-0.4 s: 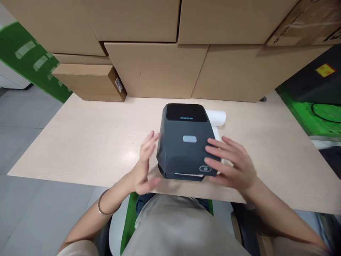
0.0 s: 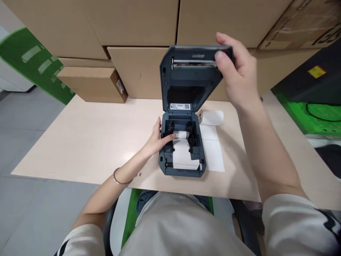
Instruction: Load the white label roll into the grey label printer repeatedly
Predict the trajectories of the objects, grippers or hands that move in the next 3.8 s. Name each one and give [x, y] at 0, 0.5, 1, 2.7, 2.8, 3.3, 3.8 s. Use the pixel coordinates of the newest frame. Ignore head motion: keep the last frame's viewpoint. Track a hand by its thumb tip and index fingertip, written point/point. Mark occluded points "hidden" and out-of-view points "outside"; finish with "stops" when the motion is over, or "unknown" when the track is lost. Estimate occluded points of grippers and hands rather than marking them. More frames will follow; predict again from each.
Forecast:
grey label printer: [182, 119] [182, 118] [181, 114] [183, 119] [182, 119] [183, 111] [183, 110]
thick white label roll: [212, 118] [212, 118] [212, 118] [227, 132] [209, 133] [181, 127] [180, 127]
left hand: [171, 134]/[162, 115] [171, 137]/[168, 114] stops
right hand: [212, 56]/[211, 38] [181, 107]/[184, 108] [177, 132]/[175, 131] [226, 144]/[211, 126] [211, 147]/[196, 127] [184, 136]/[176, 125] [182, 135]/[176, 125]

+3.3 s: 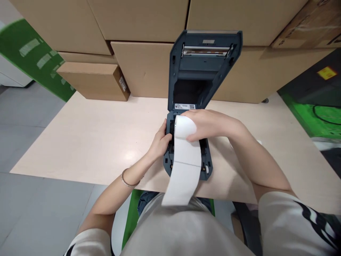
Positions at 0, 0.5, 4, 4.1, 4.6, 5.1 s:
grey label printer: [186, 110] [187, 110] [190, 116] [190, 116] [188, 114] [187, 115]
thick white label roll: [186, 127] [186, 127] [178, 117] [179, 117] [189, 121] [185, 130]
left hand: [171, 137]/[171, 116] [171, 137]/[171, 115] [180, 126]/[178, 121] [179, 126]/[178, 122] [175, 127]/[166, 113] [174, 129]/[169, 113]
right hand: [190, 137]/[182, 125] [188, 136]/[181, 126] [177, 129]/[174, 117] [178, 129]/[174, 117] [189, 132]/[183, 120] [184, 140]/[179, 122]

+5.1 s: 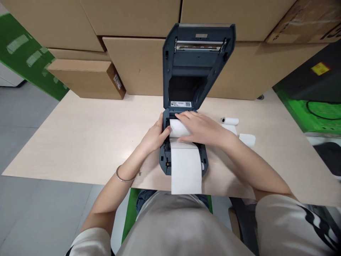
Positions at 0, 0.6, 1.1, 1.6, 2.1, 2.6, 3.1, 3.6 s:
grey label printer: [183, 112] [183, 115] [184, 115] [183, 115] [184, 120] [187, 140] stops
thick white label roll: [181, 128] [182, 129] [183, 130] [182, 130] [182, 131] [185, 188] stops
left hand: [170, 127]/[165, 111] [169, 126]/[163, 111] [170, 131]/[169, 115] [188, 182]/[190, 157] [175, 183]/[186, 176] [174, 190]/[155, 161] [170, 148]/[163, 131] [171, 151]/[166, 131]
right hand: [180, 138]/[175, 120] [175, 183]/[178, 153] [193, 148]/[190, 131] [215, 35]/[215, 20] [240, 83]/[222, 71] [210, 167]/[198, 150] [201, 152]/[213, 131] [201, 155]/[201, 134]

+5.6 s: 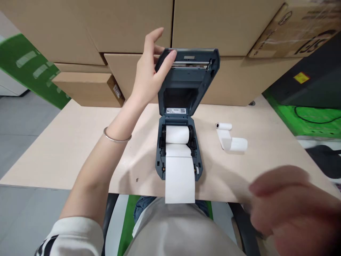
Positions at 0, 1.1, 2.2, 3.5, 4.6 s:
thin white label roll: [224, 127] [224, 127] [224, 127] [175, 136] [175, 137]
thick white label roll: [177, 134] [198, 119] [203, 120] stops
left hand: [150, 43]/[162, 31] [162, 143]/[162, 119] [162, 143]/[164, 119] [163, 142]/[165, 118] [167, 142]/[166, 119]
right hand: [260, 244]/[248, 240] [196, 133]/[195, 109] [222, 125]/[218, 117] [176, 138]/[174, 136] [182, 171]/[172, 160]

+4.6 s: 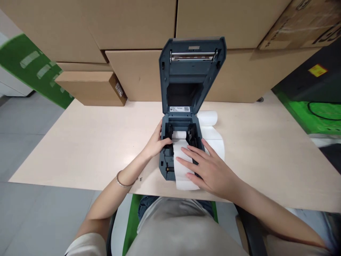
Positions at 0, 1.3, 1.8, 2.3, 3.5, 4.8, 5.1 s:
grey label printer: [181, 121] hidden [186, 143] [185, 144] [186, 142] [181, 118] [181, 118]
thin white label roll: [180, 136] [180, 137] [186, 187] [186, 187] hidden [180, 135] [180, 139]
left hand: [171, 141]/[169, 117] [176, 191]/[182, 191] [172, 179]/[175, 174] [172, 172]/[177, 169] [176, 183]/[167, 170] [166, 142]/[170, 123] [166, 142]/[171, 124]

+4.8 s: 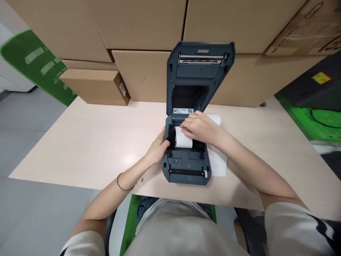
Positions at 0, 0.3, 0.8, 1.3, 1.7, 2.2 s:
thin white label roll: [184, 137] [183, 142] [187, 143] [238, 128] [235, 129] [240, 125]
right hand: [182, 130]/[184, 131] [175, 143]/[182, 138] [187, 141]/[185, 137] [234, 128]/[238, 123] [230, 128]/[230, 119] [208, 130]/[204, 117]

